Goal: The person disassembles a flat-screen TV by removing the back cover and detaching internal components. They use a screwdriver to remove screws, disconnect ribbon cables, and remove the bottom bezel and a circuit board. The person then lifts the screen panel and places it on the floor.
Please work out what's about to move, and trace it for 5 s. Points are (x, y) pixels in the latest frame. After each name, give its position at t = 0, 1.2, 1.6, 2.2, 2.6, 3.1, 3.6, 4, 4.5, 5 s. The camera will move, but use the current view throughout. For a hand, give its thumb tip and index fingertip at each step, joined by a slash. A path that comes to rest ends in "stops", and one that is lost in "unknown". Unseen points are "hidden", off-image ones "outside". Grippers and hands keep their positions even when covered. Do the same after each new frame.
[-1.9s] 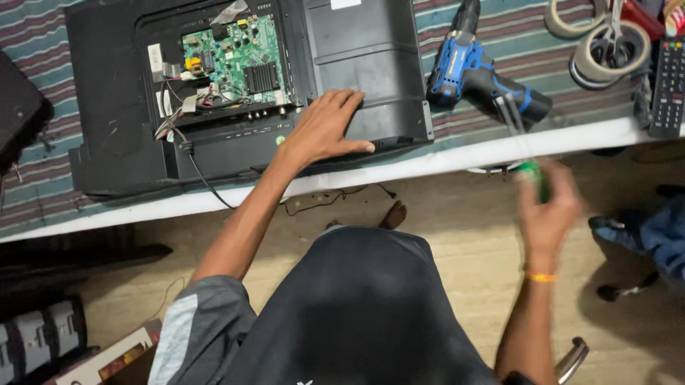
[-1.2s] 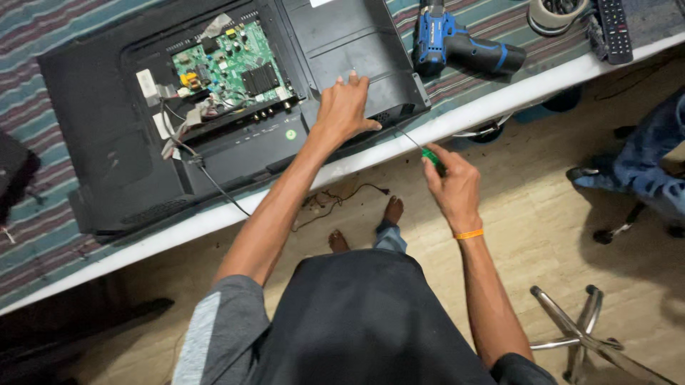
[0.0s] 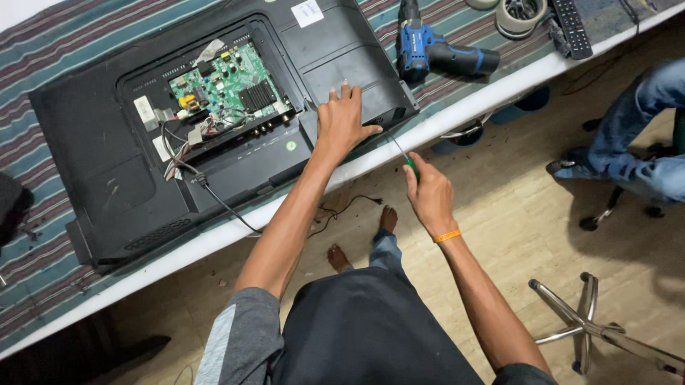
green-handled screwdriver: (408, 159) (396, 156) (400, 133) (395, 150) (393, 161) (369, 177) (362, 170) (360, 171) (357, 173) (375, 181)
left hand: (379, 132)/(355, 89) (382, 117)/(361, 84) (384, 116)/(363, 83) (384, 116)/(364, 82) (384, 120)/(365, 86) (389, 112)/(371, 80) (394, 109)/(376, 78) (396, 104)/(384, 83) (396, 105)/(377, 85) (373, 109)/(351, 81)
right hand: (408, 166)/(412, 154) (396, 165)/(396, 150) (401, 132)/(401, 131) (391, 103)/(401, 105) (395, 169)/(392, 156) (369, 185)/(369, 171) (367, 181)/(362, 165) (368, 130)/(372, 130) (359, 187)/(355, 167) (372, 189)/(373, 173)

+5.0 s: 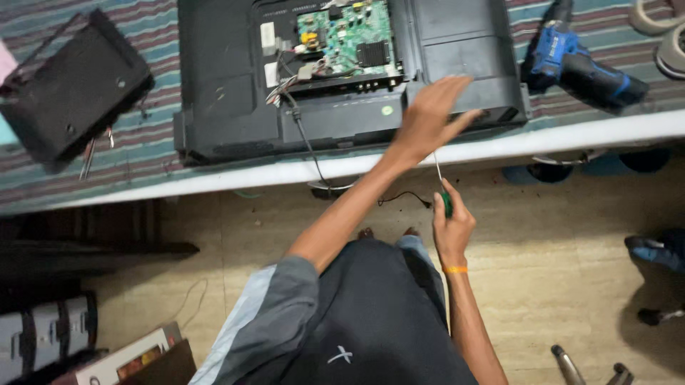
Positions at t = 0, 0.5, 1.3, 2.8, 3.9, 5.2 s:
green-handled screwdriver: (443, 188) (430, 190) (281, 190) (265, 182) hidden (355, 180)
left hand: (475, 115)/(463, 80) (250, 156)/(221, 137) (259, 151)/(253, 100) (261, 145)/(256, 113) (263, 153)/(253, 117) (253, 151)/(243, 118)
right hand: (437, 194)/(444, 180) (422, 198)/(426, 185) (295, 193)/(294, 181) (282, 196)/(278, 179) (330, 129)/(339, 131) (362, 178)/(365, 168)

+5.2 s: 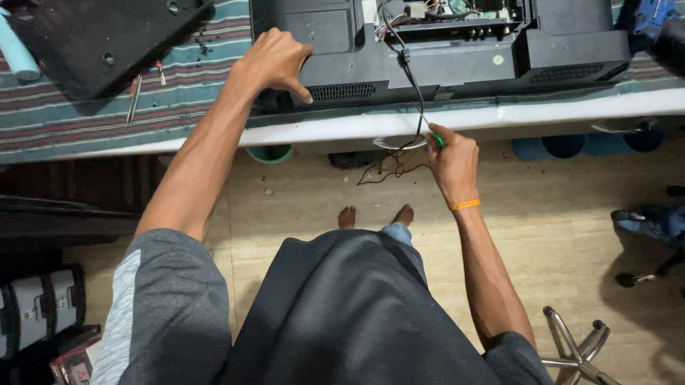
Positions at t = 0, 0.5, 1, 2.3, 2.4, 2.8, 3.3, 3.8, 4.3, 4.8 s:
green-handled screwdriver: (433, 134) (434, 96) (415, 147) (500, 104) (502, 112) (508, 141) (640, 81) outside hidden hidden
long black plastic TV bottom bezel: (449, 73) (449, 73) (449, 73) (449, 73) (449, 73) (449, 73) (449, 73) (449, 73) (440, 78) (436, 97)
left hand: (304, 103)/(294, 64) (306, 107)/(295, 70) (303, 106)/(292, 67) (295, 113)/(287, 72) (296, 114)/(286, 75) (297, 116)/(285, 76) (298, 128)/(283, 69) (298, 133)/(277, 75) (297, 131)/(289, 84) (303, 144)/(302, 94)
right hand: (429, 134)/(432, 124) (439, 86)/(439, 92) (411, 157)/(413, 140) (493, 103)/(501, 105) (507, 89)/(505, 90) (501, 146)/(506, 138) (630, 92)/(641, 74) (575, 48)/(582, 26) (530, 117)/(530, 75) (522, 135)/(527, 88)

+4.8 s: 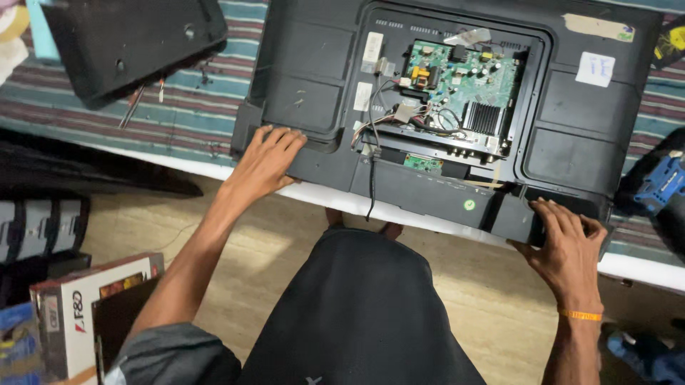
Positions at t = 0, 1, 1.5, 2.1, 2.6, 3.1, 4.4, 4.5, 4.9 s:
left hand: (293, 183)/(304, 138) (426, 113)/(416, 115) (415, 96)/(407, 101) (413, 129)/(406, 125) (413, 133)/(409, 118) (427, 121)/(432, 109) (218, 87)/(209, 78) (236, 79)/(232, 71) (332, 80)/(325, 74)
right hand: (514, 244)/(534, 202) (492, 244)/(528, 198) (484, 238)/(519, 192) (456, 120)/(460, 114) (437, 126)/(441, 118) (437, 129)/(444, 121) (462, 141)/(463, 137) stops

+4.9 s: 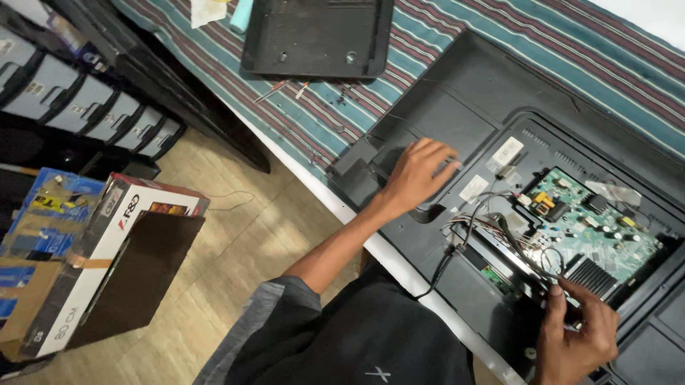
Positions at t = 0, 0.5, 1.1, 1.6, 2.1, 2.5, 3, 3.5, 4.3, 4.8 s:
multicoloured wire bundle with white connectors: (479, 222) (479, 222) (479, 222) (479, 222) (479, 222) (479, 222) (484, 248) (488, 274) (446, 258) (455, 256)
black sleeved display cable: (519, 246) (519, 246) (519, 246) (519, 246) (519, 246) (540, 249) (526, 244) (527, 253) (531, 263) (531, 263)
left hand: (457, 165)/(453, 156) (441, 171)/(436, 163) (446, 173)/(439, 166) (450, 185)/(447, 176) (496, 242)/(514, 236) (523, 232)/(530, 221) (496, 250)/(503, 240) (509, 267)/(485, 250) (475, 269)/(462, 244) (509, 232)/(504, 212)
right hand: (558, 293)/(563, 290) (538, 291)/(541, 288) (520, 292)/(522, 294) (525, 296)/(531, 292) (533, 304)/(542, 301) (531, 272)/(543, 265) (522, 264)/(525, 255) (505, 280)/(515, 277) (499, 284)/(507, 285) (495, 298)/(502, 298)

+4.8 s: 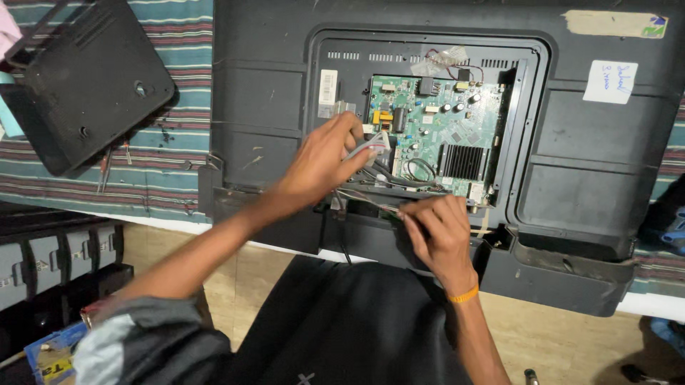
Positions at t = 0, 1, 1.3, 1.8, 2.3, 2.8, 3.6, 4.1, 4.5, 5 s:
long black plastic TV bottom bezel: (394, 242) (394, 242) (394, 242) (394, 242) (394, 242) (406, 241) (401, 251) (406, 260) (398, 270) (401, 260)
multicoloured wire bundle with white connectors: (362, 195) (348, 193) (342, 189) (350, 188) (353, 184) (348, 178) (316, 189) (304, 206) (320, 200) (331, 186)
left hand: (373, 154)/(361, 136) (328, 162)/(330, 141) (321, 176)/(315, 165) (299, 154)/(279, 134) (334, 184)/(334, 171) (326, 184)/(325, 174) (305, 194)/(303, 191) (293, 219)/(293, 222) (295, 232)/(289, 222) (316, 260)/(310, 239)
right hand: (404, 216)/(407, 213) (409, 220)/(414, 217) (413, 216)/(418, 214) (402, 220)/(406, 212) (405, 214)/(405, 201) (494, 293)/(550, 239) (538, 285)/(537, 274) (521, 291)/(531, 284) (538, 295)/(535, 274) (539, 290)/(538, 273)

